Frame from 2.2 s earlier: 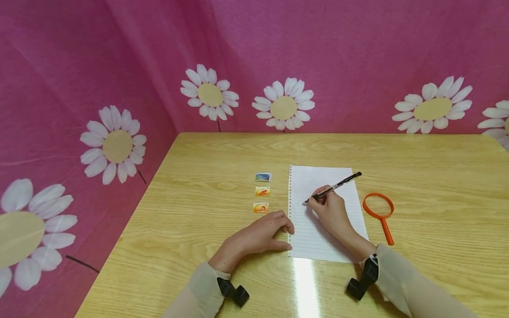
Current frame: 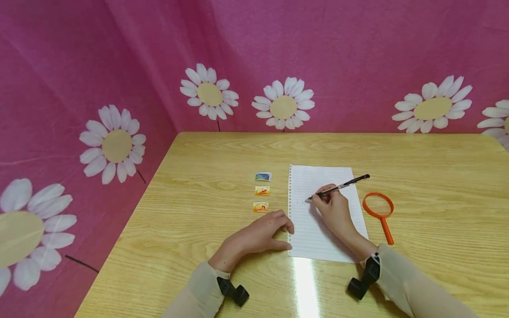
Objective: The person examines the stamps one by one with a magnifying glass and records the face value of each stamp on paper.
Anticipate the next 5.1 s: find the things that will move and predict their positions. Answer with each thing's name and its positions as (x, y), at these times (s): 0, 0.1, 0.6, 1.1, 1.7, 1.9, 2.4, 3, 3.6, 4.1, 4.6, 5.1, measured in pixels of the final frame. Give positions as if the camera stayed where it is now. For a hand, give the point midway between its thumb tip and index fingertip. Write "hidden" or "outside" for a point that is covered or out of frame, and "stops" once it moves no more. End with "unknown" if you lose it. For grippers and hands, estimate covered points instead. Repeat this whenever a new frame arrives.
black pen: (338, 188) (339, 188) (341, 188) (343, 189) (350, 191) (354, 192) (367, 195) (394, 196) (424, 198) (448, 201) (464, 203) (462, 203)
right hand: (316, 194) (317, 194) (317, 193) (318, 194) (323, 195) (327, 195) (336, 196) (359, 193) (385, 192) (404, 193) (417, 193) (417, 194)

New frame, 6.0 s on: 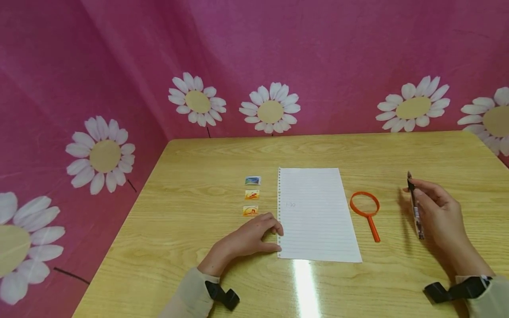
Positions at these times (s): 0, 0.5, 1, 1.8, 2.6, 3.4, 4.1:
black pen: (415, 205) (409, 213) (399, 217) (400, 219) stops
left hand: (283, 239) (283, 239) (283, 239) (283, 239) (277, 225) (252, 194) (252, 191)
right hand: (408, 185) (398, 192) (386, 196) (382, 198) (379, 203) (377, 211) (375, 219)

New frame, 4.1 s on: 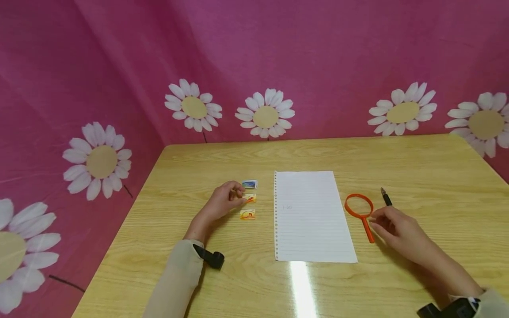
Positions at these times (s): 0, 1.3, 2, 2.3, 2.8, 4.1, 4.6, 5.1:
orange magnifying glass: (361, 214) (359, 210) (363, 209) (360, 205) (352, 207) (323, 206) (315, 203) (302, 203)
right hand: (368, 220) (370, 224) (374, 219) (372, 216) (367, 217) (339, 214) (330, 211) (319, 210)

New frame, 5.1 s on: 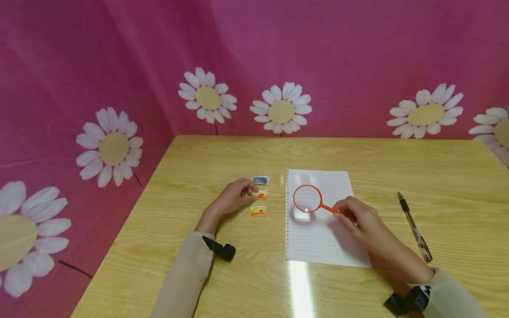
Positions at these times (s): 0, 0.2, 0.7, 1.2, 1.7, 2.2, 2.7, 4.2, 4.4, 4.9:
orange magnifying glass: (317, 203) (312, 203) (300, 202) (287, 202) (281, 201) (278, 201) (276, 203) (278, 203) (279, 203) (284, 202)
right hand: (335, 212) (330, 211) (317, 209) (307, 209) (300, 208) (295, 208) (294, 209) (295, 210) (296, 209) (302, 209)

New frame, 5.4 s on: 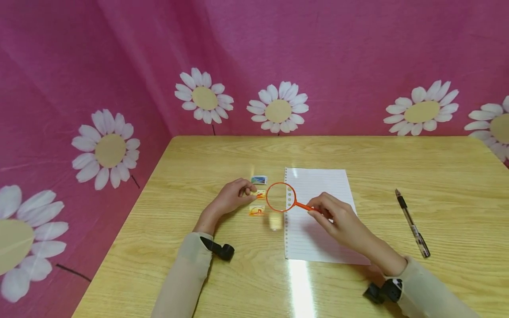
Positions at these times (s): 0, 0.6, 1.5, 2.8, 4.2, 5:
orange magnifying glass: (290, 201) (300, 201) (313, 201) (341, 200) (368, 203) (377, 202)
right hand: (307, 209) (317, 209) (330, 210) (359, 211) (385, 214) (394, 215)

